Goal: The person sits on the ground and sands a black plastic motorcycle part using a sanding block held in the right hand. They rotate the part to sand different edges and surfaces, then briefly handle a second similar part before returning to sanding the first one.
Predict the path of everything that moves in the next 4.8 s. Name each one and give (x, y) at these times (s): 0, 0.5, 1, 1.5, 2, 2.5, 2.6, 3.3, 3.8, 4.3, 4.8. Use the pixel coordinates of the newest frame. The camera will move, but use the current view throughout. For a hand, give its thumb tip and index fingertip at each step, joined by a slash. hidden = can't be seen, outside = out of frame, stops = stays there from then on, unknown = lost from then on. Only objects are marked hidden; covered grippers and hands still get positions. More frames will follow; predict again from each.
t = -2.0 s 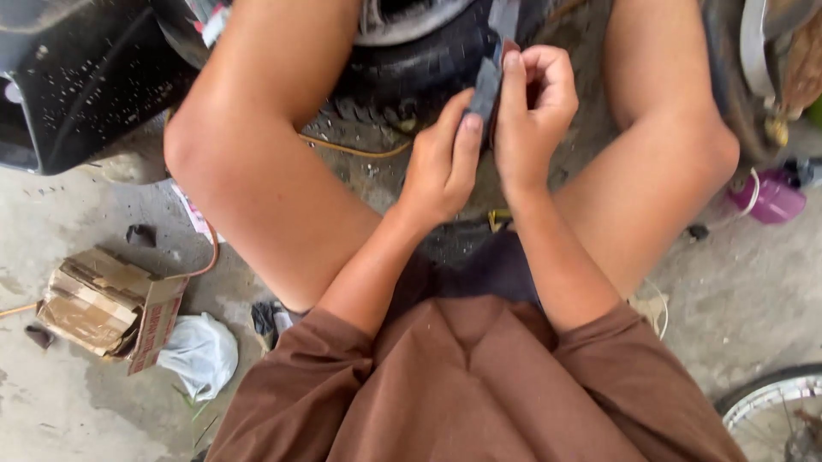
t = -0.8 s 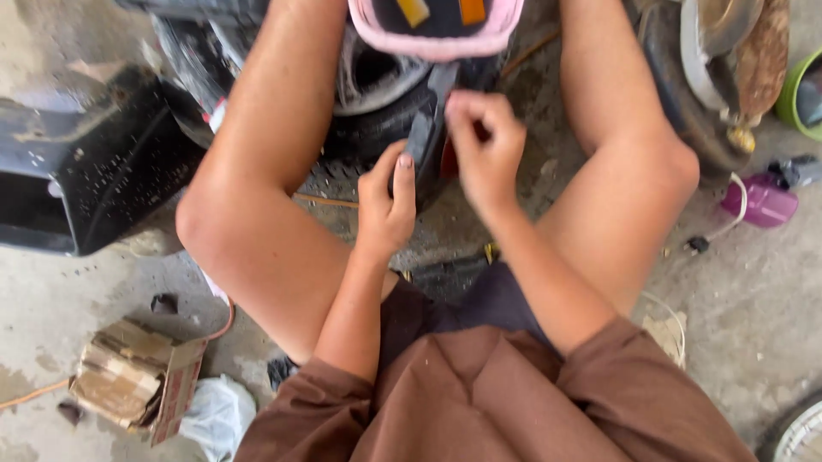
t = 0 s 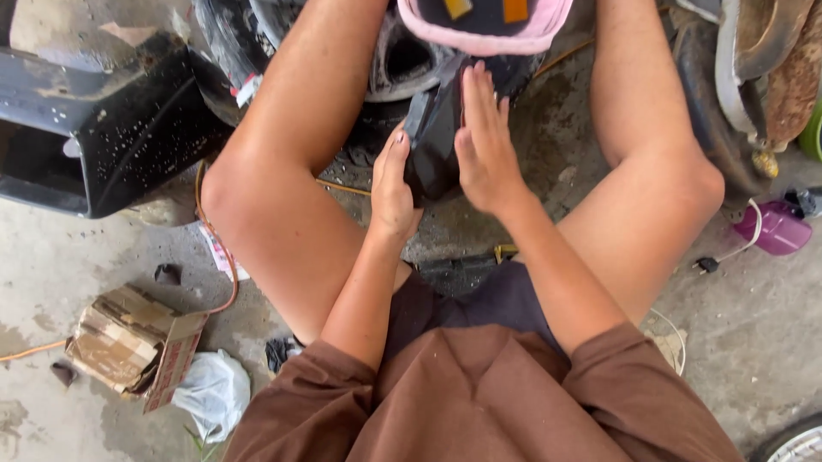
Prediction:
black plastic motorcycle part: (437, 135) (431, 121) (435, 125) (421, 142) (426, 142) (430, 136) (434, 135) (443, 144) (448, 151) (423, 133) (428, 154)
red-brown sandpaper pad: (462, 103) (445, 144) (426, 189) (434, 176) (441, 148) (442, 150) (416, 192) hidden hidden (415, 199) (446, 117)
left hand: (406, 133)/(431, 103) (398, 141)/(408, 115) (401, 146)/(409, 115) (381, 134)/(420, 118) (380, 136)/(440, 121) (402, 147)/(440, 129) (407, 165)/(444, 142) (406, 151)/(440, 115) (437, 171)/(437, 125) (397, 151)/(416, 122) (398, 147)/(415, 117)
right hand: (458, 135)/(466, 71) (410, 200)/(421, 113) (417, 232)/(420, 126) (407, 218)/(423, 110) (423, 202)/(451, 108) (419, 206)/(460, 125) (435, 199)/(471, 124) (475, 143)/(483, 102) (484, 116)/(477, 100) (401, 237)/(414, 137) (453, 116)/(441, 57)

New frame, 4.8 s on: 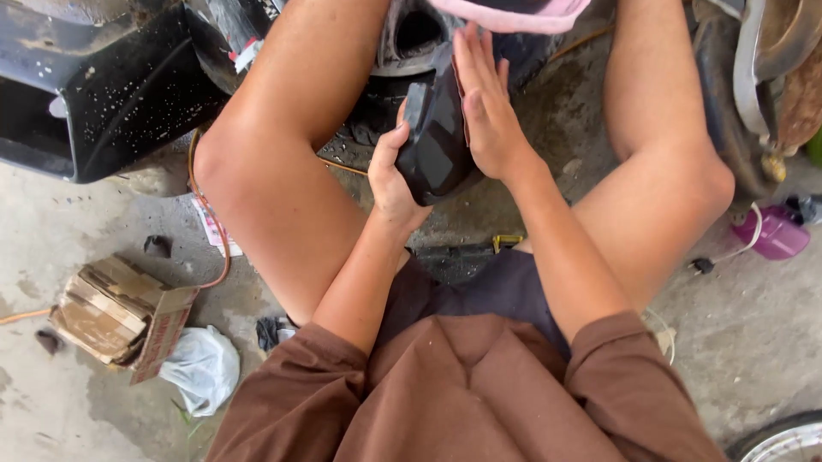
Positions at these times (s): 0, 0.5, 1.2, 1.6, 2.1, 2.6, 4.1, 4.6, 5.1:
black plastic motorcycle part: (437, 135) (427, 132) (444, 134) (424, 146) (434, 165) (439, 158) (448, 161) (449, 160) (441, 159)
red-brown sandpaper pad: (460, 96) (465, 113) (474, 139) hidden hidden hidden hidden hidden hidden
left hand: (407, 125)/(426, 94) (390, 125)/(411, 102) (420, 130)/(436, 96) (416, 142)/(419, 163) (429, 156)/(443, 125) (427, 150)/(440, 120) (423, 133)/(460, 115) (429, 137)/(461, 111) (419, 133)/(454, 112)
right hand: (468, 95)/(457, 30) (428, 195)/(397, 107) (512, 127)/(488, 34) (429, 224)/(410, 104) (435, 230)/(438, 112) (452, 205)/(445, 89) (482, 120)/(497, 53) (487, 121)/(505, 50) (466, 163)/(492, 77)

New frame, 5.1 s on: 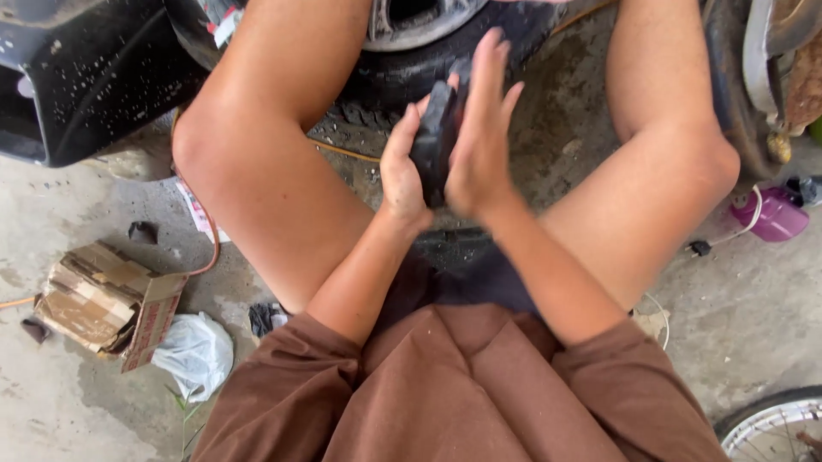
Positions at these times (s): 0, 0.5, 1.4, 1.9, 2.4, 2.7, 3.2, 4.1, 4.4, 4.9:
black plastic motorcycle part: (437, 136) (428, 130) (451, 122) (450, 126) (456, 123) (449, 123) (454, 123) (454, 125) (458, 126) (454, 138)
red-brown sandpaper pad: hidden hidden hidden hidden hidden hidden hidden (467, 177) (487, 143) (478, 152)
left hand: (413, 107)/(450, 84) (425, 110)/(408, 74) (421, 107)/(395, 87) (414, 115)/(388, 95) (422, 114)/(392, 96) (415, 112)/(384, 92) (422, 110)/(392, 91) (426, 115)/(397, 107) (437, 120)/(409, 108) (438, 125)/(422, 100)
right hand: (464, 138)/(492, 43) (435, 193)/(456, 69) (505, 100)/(510, 50) (527, 96)/(521, 54) (532, 88)/(524, 61) (507, 102)/(506, 60) (524, 80)/(519, 50) (512, 139)/(510, 79) (526, 120)/(525, 65) (510, 118)/(520, 60)

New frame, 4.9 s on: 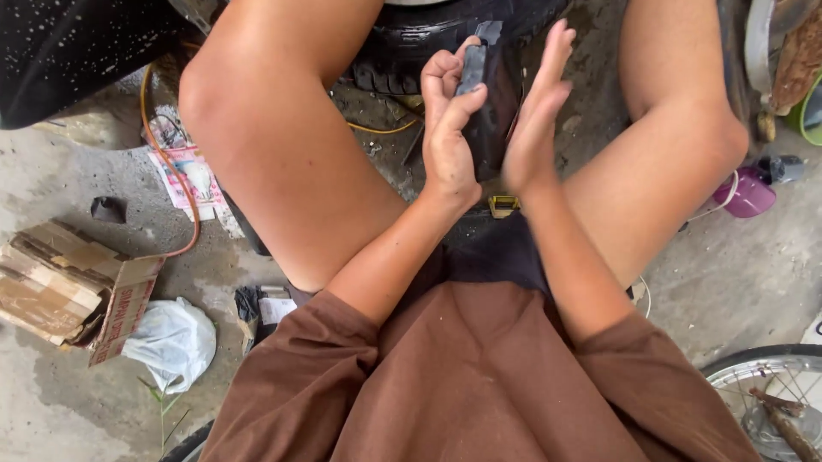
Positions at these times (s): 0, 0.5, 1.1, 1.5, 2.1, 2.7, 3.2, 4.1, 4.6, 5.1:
black plastic motorcycle part: (493, 109) (479, 100) (493, 98) (482, 103) (482, 98) (484, 106) (449, 105) (445, 102) (453, 104) (475, 95)
red-brown sandpaper pad: (514, 126) (486, 124) (483, 137) (481, 147) hidden hidden hidden (507, 123) (494, 123) (496, 104)
left hand: (479, 94)/(460, 66) (469, 92)/(462, 62) (463, 72)/(499, 57) (470, 69)/(495, 44) (495, 89)/(475, 50) (463, 64)/(441, 35) (425, 75)/(401, 52) (402, 56)/(366, 43) (412, 59)/(412, 50) (472, 103)/(438, 54)
right hand: (560, 89)/(563, 29) (520, 90)/(534, 11) (554, 19)/outside (530, 105)/(517, 13) (544, 27)/outside (541, 17)/outside (489, 75)/(495, 14) (569, 63)/(513, 21) (483, 125)/(508, 67) (491, 88)/(508, 34)

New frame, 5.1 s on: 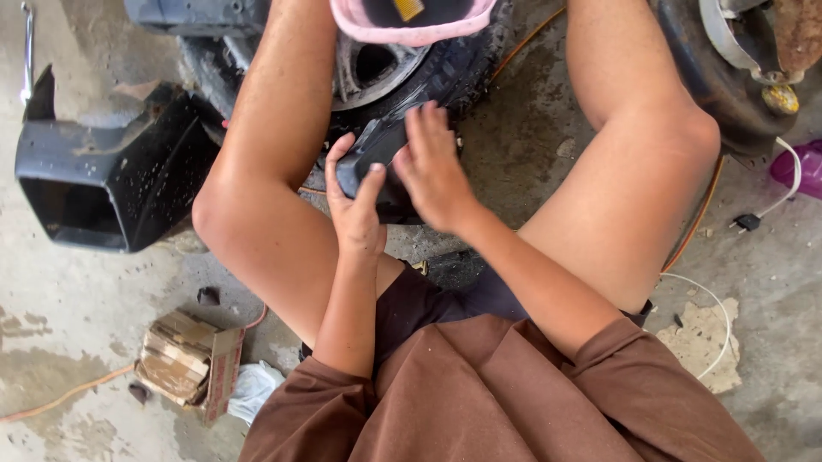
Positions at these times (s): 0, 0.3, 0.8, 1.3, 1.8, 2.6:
black plastic motorcycle part: (388, 160) (387, 179) (394, 162) (416, 166) (416, 160) (397, 154)
red-brown sandpaper pad: (413, 161) (415, 152) (418, 137) hidden hidden hidden
left hand: (384, 168)/(350, 139) (357, 170)/(352, 168) (372, 172)/(356, 175) (395, 173)/(383, 176) (410, 176)/(395, 178) (405, 176)/(392, 177)
right hand: (396, 152)/(407, 106) (389, 132)/(397, 86) (403, 156)/(425, 122) (425, 94)/(442, 85) (429, 122)/(436, 100) (433, 107)/(424, 91)

